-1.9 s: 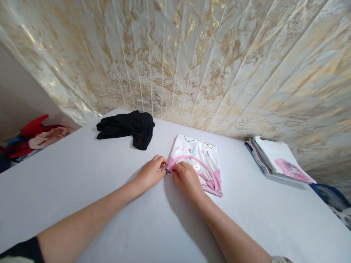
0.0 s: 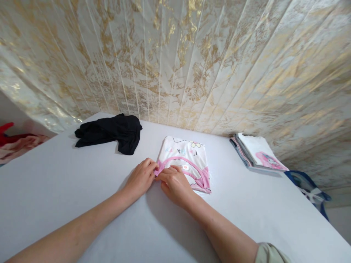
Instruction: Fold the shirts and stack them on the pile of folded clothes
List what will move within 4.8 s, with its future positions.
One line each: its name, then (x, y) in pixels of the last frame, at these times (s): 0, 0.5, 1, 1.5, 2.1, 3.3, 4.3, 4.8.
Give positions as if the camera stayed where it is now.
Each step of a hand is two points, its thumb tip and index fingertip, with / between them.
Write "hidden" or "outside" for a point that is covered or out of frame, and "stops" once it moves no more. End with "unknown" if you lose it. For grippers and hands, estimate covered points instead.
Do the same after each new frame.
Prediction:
white shirt with pink collar: (184, 161) (183, 159) (185, 160) (185, 160) (182, 163) (184, 188) (180, 185) (184, 186)
left hand: (152, 171)/(158, 171) (166, 176)/(169, 176) (163, 171)/(165, 174) (177, 179)/(185, 176) (162, 145)/(163, 147) (158, 153)/(158, 152) (159, 153)/(161, 150) (160, 153)/(160, 154)
right hand: (166, 178)/(156, 180) (195, 178)/(191, 176) (197, 178)/(193, 179) (194, 182)/(187, 185) (206, 173)/(201, 168) (193, 160)/(187, 158) (165, 154)/(163, 155) (198, 150)/(194, 148)

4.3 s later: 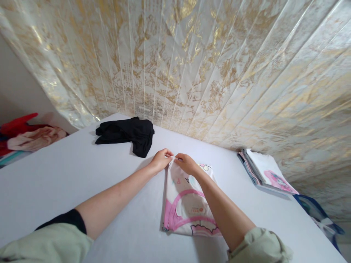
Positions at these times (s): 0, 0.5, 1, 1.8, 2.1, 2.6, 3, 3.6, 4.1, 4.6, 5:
white shirt with pink collar: (189, 194) (192, 196) (193, 196) (206, 197) (210, 181) (205, 185) (207, 191) (205, 192) (207, 192) (195, 188) (193, 176)
left hand: (171, 159)/(173, 157) (171, 160)/(171, 161) (174, 162)/(173, 161) (184, 188)/(184, 188) (199, 230)/(193, 235) (177, 179)/(175, 181) (193, 200)/(191, 203) (198, 228)/(204, 219) (192, 189)/(189, 195) (185, 172)/(184, 172) (180, 171)/(182, 171)
right hand: (176, 161)/(173, 161) (208, 161)/(203, 158) (210, 165)/(210, 165) (202, 158)/(200, 156) (173, 171)/(165, 169) (208, 224)/(195, 217) (237, 215)/(234, 215) (231, 213)/(236, 220) (230, 207)/(233, 194) (209, 181)/(203, 165) (178, 182)/(172, 163)

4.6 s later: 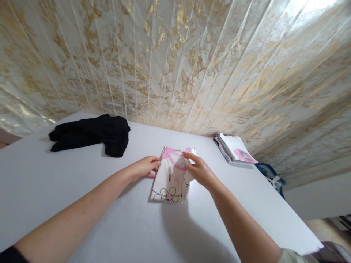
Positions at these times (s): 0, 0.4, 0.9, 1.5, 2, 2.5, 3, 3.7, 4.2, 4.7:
white shirt with pink collar: (174, 176) (171, 166) (171, 168) (165, 172) (176, 171) (177, 171) (178, 166) (240, 169) (250, 140) (242, 142)
left hand: (164, 164)/(164, 164) (159, 164)/(162, 163) (168, 163)/(167, 170) (158, 163)/(158, 165) (171, 170)/(172, 171) unknown
right hand: (187, 167)/(181, 154) (158, 175)/(150, 157) (164, 184)/(152, 160) (163, 181)/(160, 177) (175, 176)/(176, 179) (180, 178)/(179, 177) (179, 177)/(181, 172) (239, 160)/(236, 163) (255, 135)/(254, 136) (247, 136)/(246, 138)

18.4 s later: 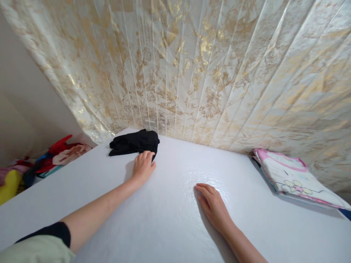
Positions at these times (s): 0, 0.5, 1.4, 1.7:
black shirt: (136, 142) (151, 153) (164, 163) (165, 164)
left hand: (154, 163)/(155, 157) (180, 183)/(182, 183) (165, 180)/(168, 179) (172, 189)/(175, 189)
right hand: (202, 197)/(194, 188) (201, 199)/(195, 184) (219, 194)/(212, 180) (226, 190)/(218, 182)

